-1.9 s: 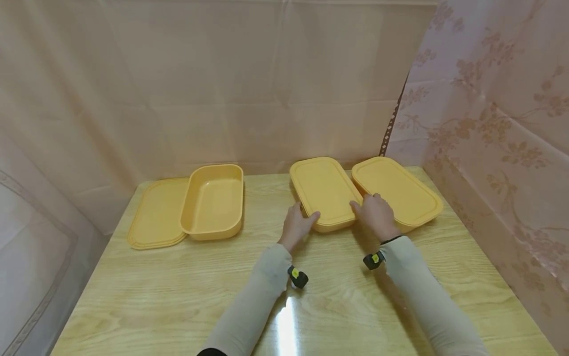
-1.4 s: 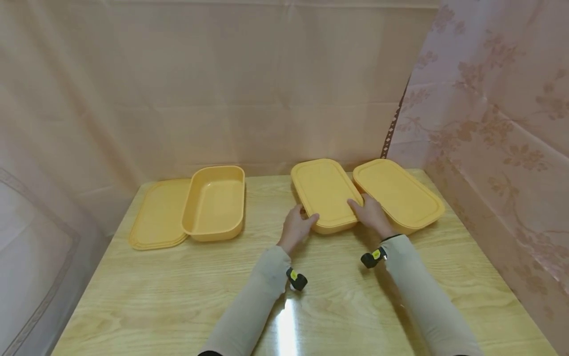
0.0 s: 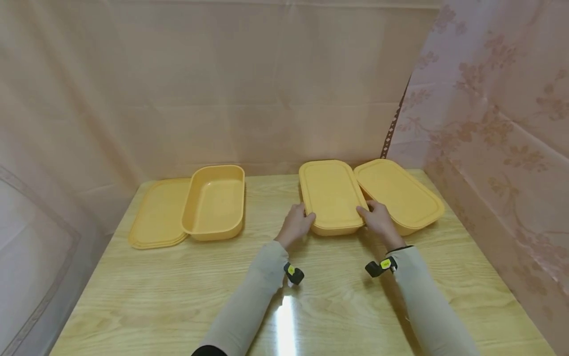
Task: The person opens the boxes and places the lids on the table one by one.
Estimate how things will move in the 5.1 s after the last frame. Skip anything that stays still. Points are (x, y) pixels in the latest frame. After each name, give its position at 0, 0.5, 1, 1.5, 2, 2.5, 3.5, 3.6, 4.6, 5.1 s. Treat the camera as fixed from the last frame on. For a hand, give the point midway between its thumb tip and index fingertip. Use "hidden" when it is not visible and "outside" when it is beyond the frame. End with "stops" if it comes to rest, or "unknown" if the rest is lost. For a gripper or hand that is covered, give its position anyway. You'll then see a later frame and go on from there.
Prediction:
left hand: (313, 210) (316, 210) (314, 210) (314, 213) (314, 210) (312, 204) (339, 215) (340, 217) (346, 228) (345, 227)

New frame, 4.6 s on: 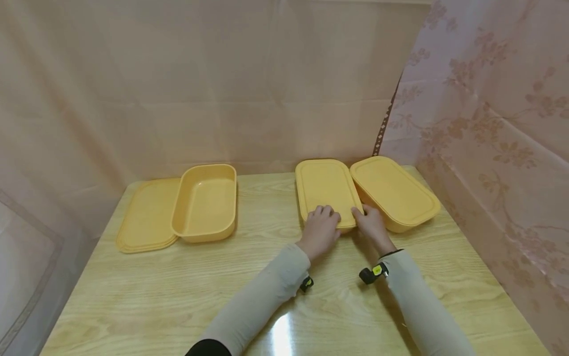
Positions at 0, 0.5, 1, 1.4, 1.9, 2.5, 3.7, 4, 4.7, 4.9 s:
right hand: (354, 208) (355, 208) (355, 208) (354, 208) (355, 212) (354, 218) (352, 223) (353, 220) stops

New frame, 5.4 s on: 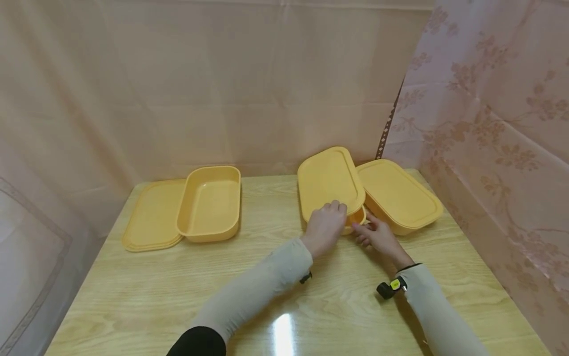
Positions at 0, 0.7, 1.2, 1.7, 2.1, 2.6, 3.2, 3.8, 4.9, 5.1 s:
yellow plastic lid: (330, 185) (324, 180) (319, 178) (314, 177) (309, 177) (303, 176) (294, 179) (292, 185) stops
left hand: (341, 216) (337, 213) (330, 212) (324, 211) (319, 210) (312, 210) (302, 211) (298, 213) stops

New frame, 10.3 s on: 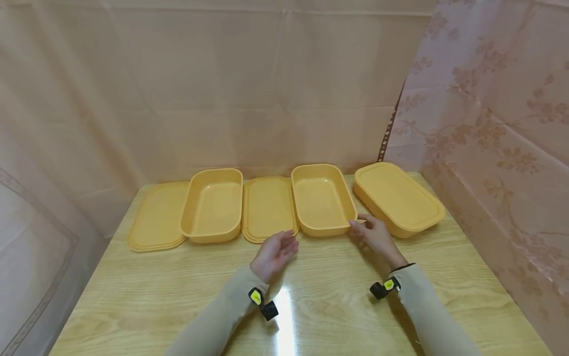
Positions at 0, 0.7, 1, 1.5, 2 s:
left hand: (293, 233) (295, 224) (295, 222) (294, 215) (297, 210)
right hand: (353, 219) (355, 220) (357, 216) (360, 213) (365, 210)

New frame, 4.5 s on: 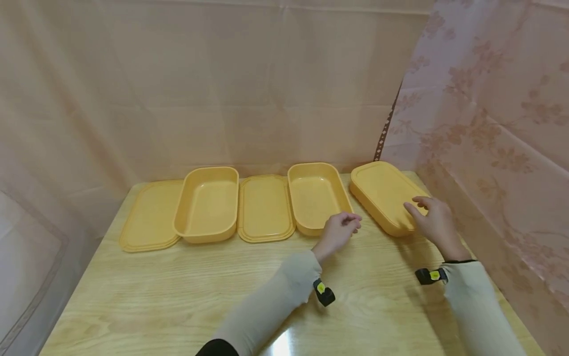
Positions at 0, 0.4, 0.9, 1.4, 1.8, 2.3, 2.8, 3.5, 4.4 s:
left hand: (361, 221) (374, 227) (378, 229) (384, 229) (384, 230) (387, 230) (390, 226) (388, 226) (382, 224)
right hand: (409, 202) (415, 202) (424, 203) (433, 203) (436, 206) (433, 210) (428, 212) stops

